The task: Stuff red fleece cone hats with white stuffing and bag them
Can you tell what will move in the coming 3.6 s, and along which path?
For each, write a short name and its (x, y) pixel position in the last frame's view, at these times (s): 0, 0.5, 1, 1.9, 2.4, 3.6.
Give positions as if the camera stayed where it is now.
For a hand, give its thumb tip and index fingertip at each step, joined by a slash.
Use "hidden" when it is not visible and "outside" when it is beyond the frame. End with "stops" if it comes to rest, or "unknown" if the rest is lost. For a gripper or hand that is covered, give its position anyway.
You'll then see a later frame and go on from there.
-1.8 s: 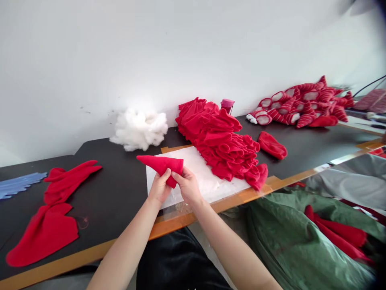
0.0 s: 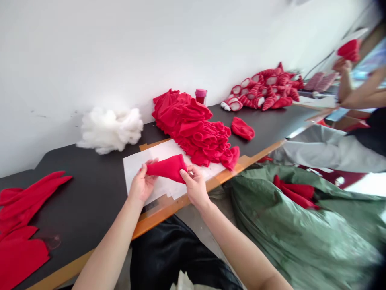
red fleece cone hat: (170, 168) (337, 179) (327, 196) hidden hidden hidden
red fleece cone hat: (33, 196) (33, 196) (33, 196) (33, 196) (33, 196) (71, 184)
bunch of unstuffed red fleece hats: (13, 213) (13, 213) (13, 213) (13, 213) (13, 213) (89, 196)
tuft of white stuffing: hidden hidden hidden hidden (129, 145) (160, 173)
right hand: (182, 169)/(186, 172) (353, 187)/(351, 193) (227, 217)/(226, 212) (128, 132)/(128, 126) (123, 151)/(127, 148) (157, 175)/(155, 174)

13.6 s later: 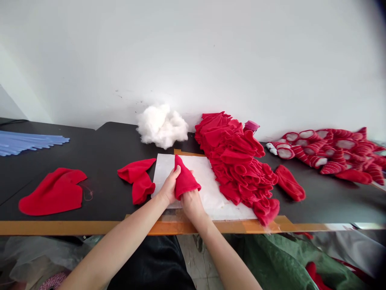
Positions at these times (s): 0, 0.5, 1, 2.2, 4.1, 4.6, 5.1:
red fleece cone hat: (185, 179) (183, 177) (185, 177) (187, 179) (185, 182) (182, 178) (166, 168)
left hand: (180, 166)/(187, 165) (177, 165)/(190, 168) (184, 166)/(185, 163) (188, 171)/(191, 165) (183, 166)/(185, 161) (175, 163)/(184, 165) (166, 148)/(164, 157)

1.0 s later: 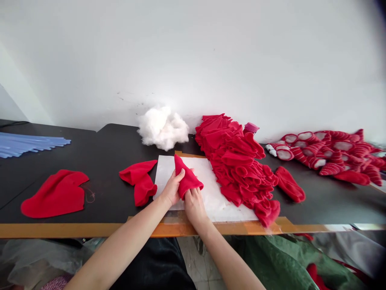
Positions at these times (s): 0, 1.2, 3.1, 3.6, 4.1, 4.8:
red fleece cone hat: (186, 178) (188, 180) (186, 183) (183, 179) (168, 169) (164, 150)
left hand: (186, 168)/(186, 165) (190, 172)/(192, 167) (184, 167)/(187, 162) (176, 165)/(185, 166) (168, 150)/(166, 159) (171, 149)/(174, 141)

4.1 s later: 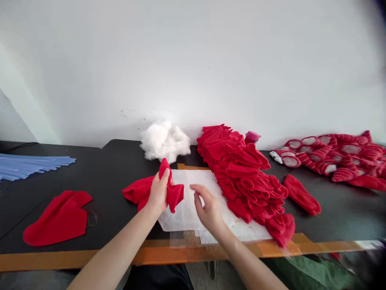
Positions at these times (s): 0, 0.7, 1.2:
red fleece cone hat: (171, 187) (167, 164) (168, 162)
tuft of white stuffing: hidden (183, 152) (203, 152)
left hand: (170, 167)/(169, 176) (173, 163)/(176, 154) (173, 160)/(174, 153)
right hand: (197, 195)/(188, 187) (173, 160)/(168, 158) (203, 150)/(204, 150)

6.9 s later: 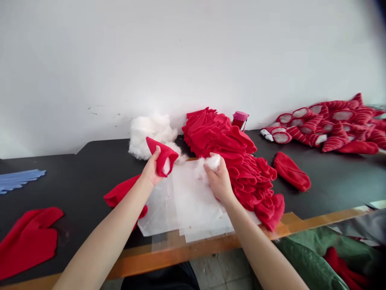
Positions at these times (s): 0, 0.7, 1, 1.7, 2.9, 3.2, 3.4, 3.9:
red fleece cone hat: (163, 156) (163, 185) (174, 181) (178, 185) (180, 185) (175, 186) (179, 190) (176, 188)
tuft of white stuffing: (210, 164) (169, 196) (175, 192) (180, 190) (181, 197) (178, 197) stops
left hand: (162, 147)/(167, 151) (167, 177)/(170, 181) (170, 175)/(174, 179) (173, 193)/(172, 183) (176, 197)/(174, 188) (172, 191)/(172, 186) (169, 197)/(172, 195) (178, 193)/(173, 188)
right hand: (207, 163)/(211, 154) (175, 195)/(166, 190) (180, 192)/(179, 183) (185, 191)/(185, 185) (188, 192)/(185, 187) (179, 194)/(177, 186) (187, 190)/(186, 188) (183, 193)/(183, 188)

